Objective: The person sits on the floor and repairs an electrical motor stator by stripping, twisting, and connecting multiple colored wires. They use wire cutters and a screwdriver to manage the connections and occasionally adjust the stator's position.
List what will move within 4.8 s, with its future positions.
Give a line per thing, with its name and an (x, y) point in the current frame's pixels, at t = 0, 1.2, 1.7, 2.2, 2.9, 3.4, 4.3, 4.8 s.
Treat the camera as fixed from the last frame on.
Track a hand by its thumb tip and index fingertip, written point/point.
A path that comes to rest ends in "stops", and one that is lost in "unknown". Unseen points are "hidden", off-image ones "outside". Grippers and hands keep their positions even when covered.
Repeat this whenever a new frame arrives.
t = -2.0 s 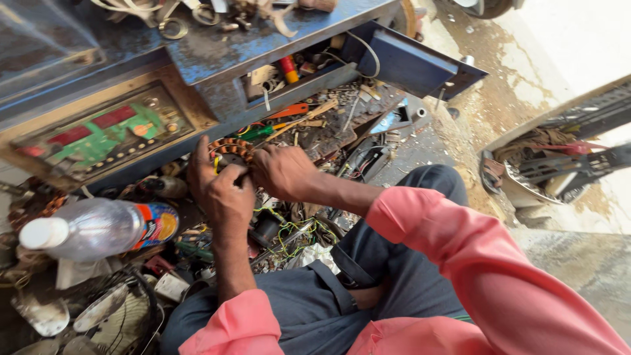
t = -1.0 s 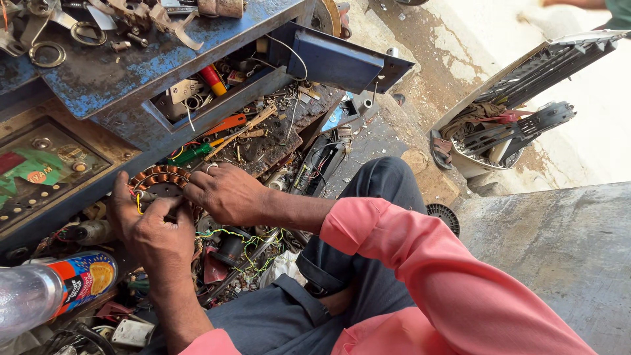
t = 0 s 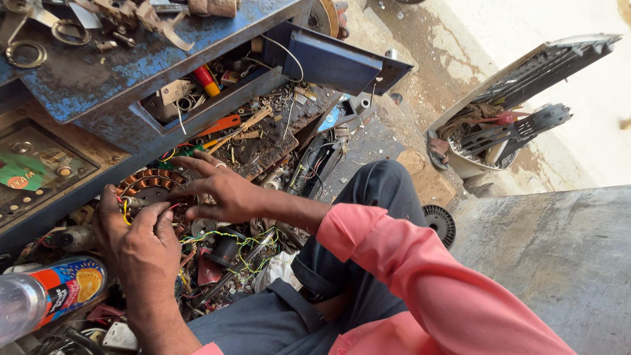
copper-wound motor stator: (151, 195) (150, 168) (155, 168) (154, 169) (154, 170) (156, 172) stops
left hand: (173, 214)/(167, 208) (171, 189)/(171, 180) (169, 195)/(168, 178) (171, 197)/(168, 181) (182, 195)/(176, 178) (174, 196)/(172, 179) (180, 193)/(175, 179) (185, 193)/(177, 178)
right hand: (187, 219)/(172, 193) (201, 192)/(189, 185) (192, 195)/(186, 187) (187, 188)/(184, 183) (196, 187)/(194, 177) stops

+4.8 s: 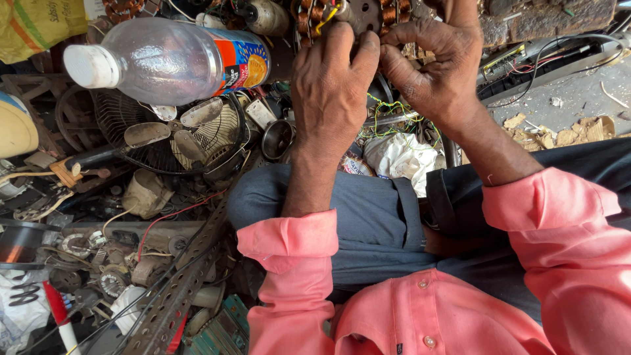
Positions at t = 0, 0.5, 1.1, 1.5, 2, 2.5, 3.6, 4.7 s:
copper-wound motor stator: (355, 14) (359, 17) (362, 19) (359, 21) (364, 20) (363, 23) (342, 9) (353, 57)
left hand: (367, 58)/(371, 30) (363, 56)/(366, 33) (366, 60)/(369, 33) (363, 59)/(367, 32) (375, 51)/(377, 28) (373, 51)/(376, 33) (333, 42)/(330, 31) (336, 39)/(333, 32)
right hand: (383, 52)/(388, 39) (390, 51)/(397, 37) (390, 53)/(397, 42) (395, 53)/(402, 46) (401, 49)/(408, 41) (401, 50)/(402, 42) (368, 48)/(373, 26) (348, 32)/(352, 19)

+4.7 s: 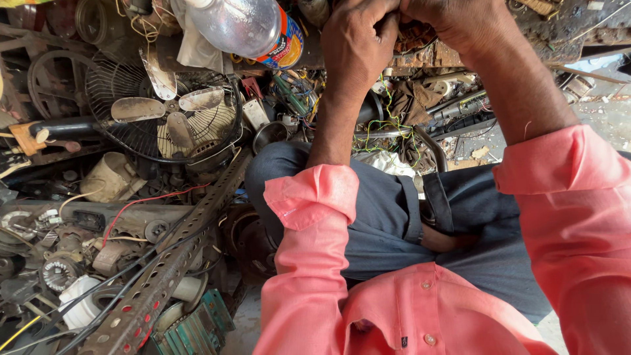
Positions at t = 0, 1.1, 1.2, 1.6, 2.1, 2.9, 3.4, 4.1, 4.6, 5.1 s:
copper-wound motor stator: (409, 30) (410, 11) (408, 12) outside (406, 0) (399, 4) (404, 4) outside stops
yellow and green twisted wire: (385, 118) (385, 118) (385, 118) (385, 118) (385, 118) (385, 118) (385, 118) (385, 118) (391, 105) (386, 116)
left hand: (395, 13)/(395, 5) (388, 12)/outside (376, 17)/(374, 7) (392, 25)/(396, 12) (405, 19)/(423, 3) (411, 34)/(406, 30) (423, 35)/(421, 27) (370, 9)/outside outside (404, 20)/(396, 13)
right hand: (403, 11)/(406, 3) (453, 4)/(445, 2) (470, 22)/(471, 12) (464, 56)/(468, 45) (454, 67)/(459, 53) (446, 73)/(450, 56) (447, 72)/(453, 58) (446, 73)/(453, 57) (447, 75)/(455, 58) (407, 40)/(418, 18)

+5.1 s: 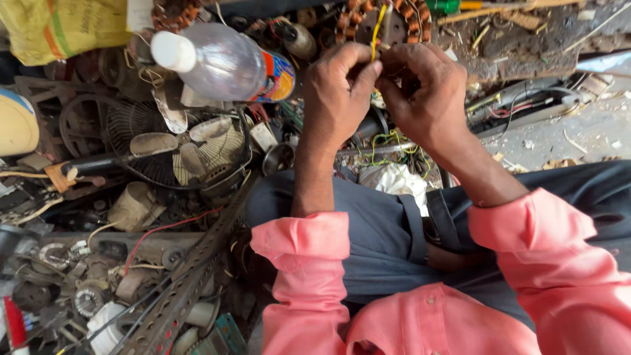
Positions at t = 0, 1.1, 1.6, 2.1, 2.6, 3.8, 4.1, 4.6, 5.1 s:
orange-handled scissors: (336, 98) (336, 98) (336, 98) (336, 98) hidden (325, 110) (397, 159) (461, 161) (436, 170)
yellow and green twisted wire: (385, 138) (378, 153) (378, 158) (374, 179) (368, 157) (471, 170) (471, 170) (471, 170) (405, 187)
left hand: (377, 63)/(370, 57) (380, 94)/(381, 85) (380, 68)/(382, 55) (382, 55)/(382, 55) (361, 73)/(359, 66) (307, 121)/(301, 112) (375, 157)/(385, 149) (375, 91)/(363, 77) (358, 84)/(360, 77)
right hand: (384, 80)/(391, 60) (394, 57)/(396, 54) (395, 64)/(404, 56) (420, 60)/(426, 56) (482, 137)/(497, 129) (451, 150)/(458, 132) (450, 201)/(420, 152) (481, 140)/(462, 137) (435, 190)/(421, 142)

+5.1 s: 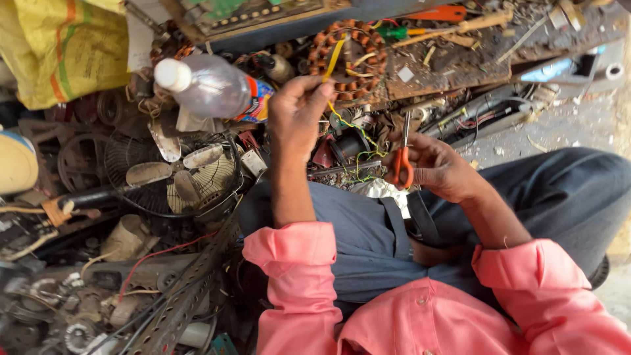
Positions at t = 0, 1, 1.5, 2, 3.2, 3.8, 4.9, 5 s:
orange-handled scissors: (404, 158) (369, 85) (369, 85) (361, 81) (362, 85) (425, 113) (435, 69) (435, 69)
yellow and green twisted wire: (357, 133) (288, 174) (275, 179) (267, 180) (279, 179) (268, 181) (405, 203) (430, 264)
left hand: (328, 87)/(330, 81) (327, 74)/(331, 61) (317, 70)/(321, 63) (313, 71)/(313, 61) (321, 75)/(324, 71) (306, 80)/(309, 73) (343, 126)/(314, 87) (419, 241)/(383, 151)
right hand: (405, 173)/(389, 135) (382, 117)/(350, 84) (381, 118)/(347, 88) (370, 117)/(338, 84) (372, 116)/(333, 88) (412, 129)/(410, 89) (438, 195)/(425, 205) (469, 233)/(445, 247)

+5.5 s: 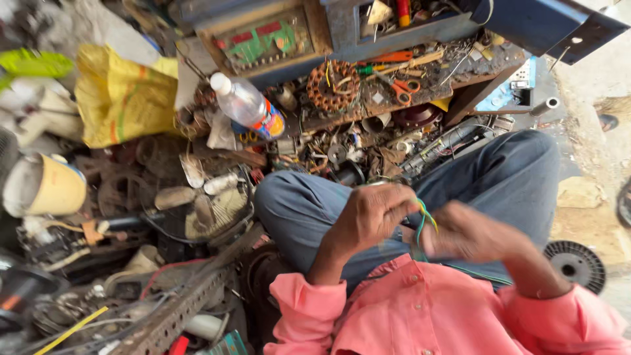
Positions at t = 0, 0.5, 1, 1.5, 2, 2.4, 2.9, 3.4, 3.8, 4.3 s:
yellow and green twisted wire: (422, 212) (453, 214) (630, 167) (518, 160) (512, 222) (559, 221) (494, 212) (520, 184) (493, 187) (453, 231)
left hand: (405, 207)/(402, 201) (412, 198)/(409, 194) (439, 225)/(435, 220) (436, 225)/(444, 224) (440, 193)/(440, 192) (450, 212)/(452, 202) (488, 282)/(489, 271) (409, 184)/(404, 151) (454, 263)/(461, 238) (441, 233)/(435, 227)
right hand: (429, 230)/(431, 231) (469, 231)/(453, 231) (569, 195)/(559, 187) (509, 169)/(498, 162) (499, 219)/(469, 216) (547, 193)/(524, 182) (501, 212)/(473, 193) (526, 185)/(499, 164) (491, 207)/(478, 187) (466, 227)/(451, 212)

